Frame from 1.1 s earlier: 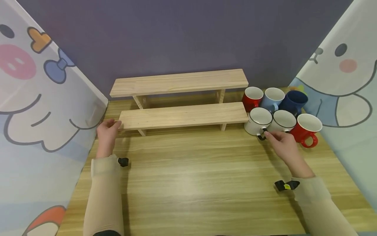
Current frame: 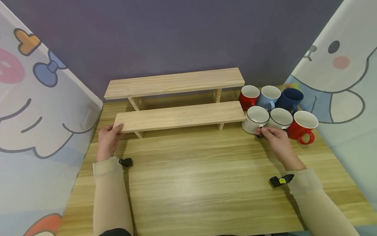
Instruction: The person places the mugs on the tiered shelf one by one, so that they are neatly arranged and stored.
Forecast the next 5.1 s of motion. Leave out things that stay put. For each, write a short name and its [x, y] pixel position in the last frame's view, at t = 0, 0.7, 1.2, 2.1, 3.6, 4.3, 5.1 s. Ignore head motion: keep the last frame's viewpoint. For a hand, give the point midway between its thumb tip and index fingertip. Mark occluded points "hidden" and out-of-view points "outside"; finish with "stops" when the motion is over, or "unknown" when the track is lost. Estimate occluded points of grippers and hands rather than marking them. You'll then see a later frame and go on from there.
white mug with black handle: [256, 120] [260, 119] [260, 113] [211, 100] [124, 72] [124, 74] [125, 76]
right hand: [263, 129] [267, 130] [270, 125] [218, 111] [114, 81] [111, 85] [129, 80]

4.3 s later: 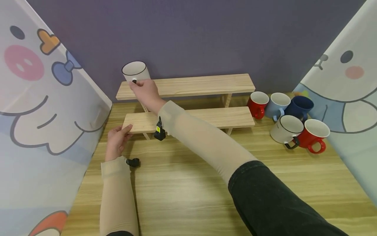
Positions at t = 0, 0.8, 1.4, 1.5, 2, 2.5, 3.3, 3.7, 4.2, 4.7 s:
right hand: [125, 85] [144, 81] [193, 92] [200, 95] [234, 106] [261, 115] [300, 129] [306, 135] [298, 142] [296, 140]

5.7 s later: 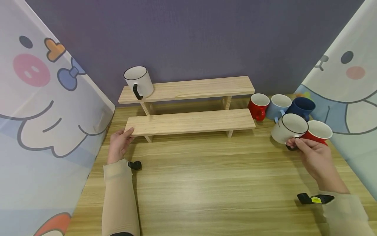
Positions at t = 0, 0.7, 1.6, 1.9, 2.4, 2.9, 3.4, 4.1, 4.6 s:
white mug with black handle: [290, 128] [271, 117] [220, 105] [207, 97] [193, 81] [187, 76] stops
right hand: [297, 142] [280, 132] [224, 116] [207, 108] [189, 90] [179, 82] [179, 82] [181, 83] [187, 83]

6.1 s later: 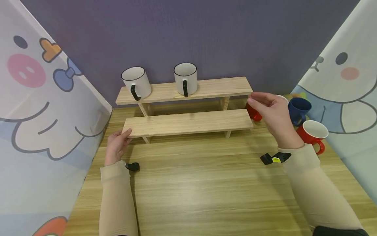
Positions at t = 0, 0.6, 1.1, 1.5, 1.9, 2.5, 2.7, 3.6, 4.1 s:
right hand: [252, 95] [281, 107] [302, 116] [323, 122] [337, 132] [329, 145] [326, 146] [319, 146] [318, 145]

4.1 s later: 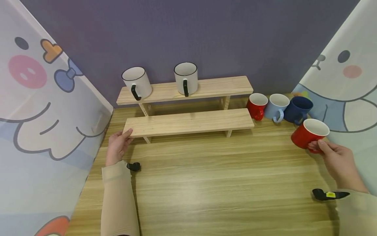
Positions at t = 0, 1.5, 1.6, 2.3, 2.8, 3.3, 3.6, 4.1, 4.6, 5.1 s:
large red mug: [310, 134] [270, 102] [264, 100] [240, 81] [232, 74] stops
right hand: [320, 144] [281, 112] [275, 109] [245, 85] [235, 75] [230, 75] [229, 75] [234, 76] [255, 82] [267, 98]

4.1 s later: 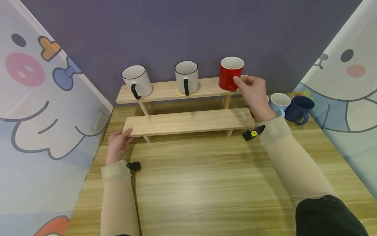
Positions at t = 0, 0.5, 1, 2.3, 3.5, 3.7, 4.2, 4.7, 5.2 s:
small red mug: [259, 103] [259, 103] [259, 103] [259, 104] [266, 99] [269, 96] [275, 98] [268, 104] [247, 112]
right hand: [236, 75] [257, 81] [269, 97] [261, 109] [268, 104] [271, 103] [276, 104] [272, 111] [258, 119]

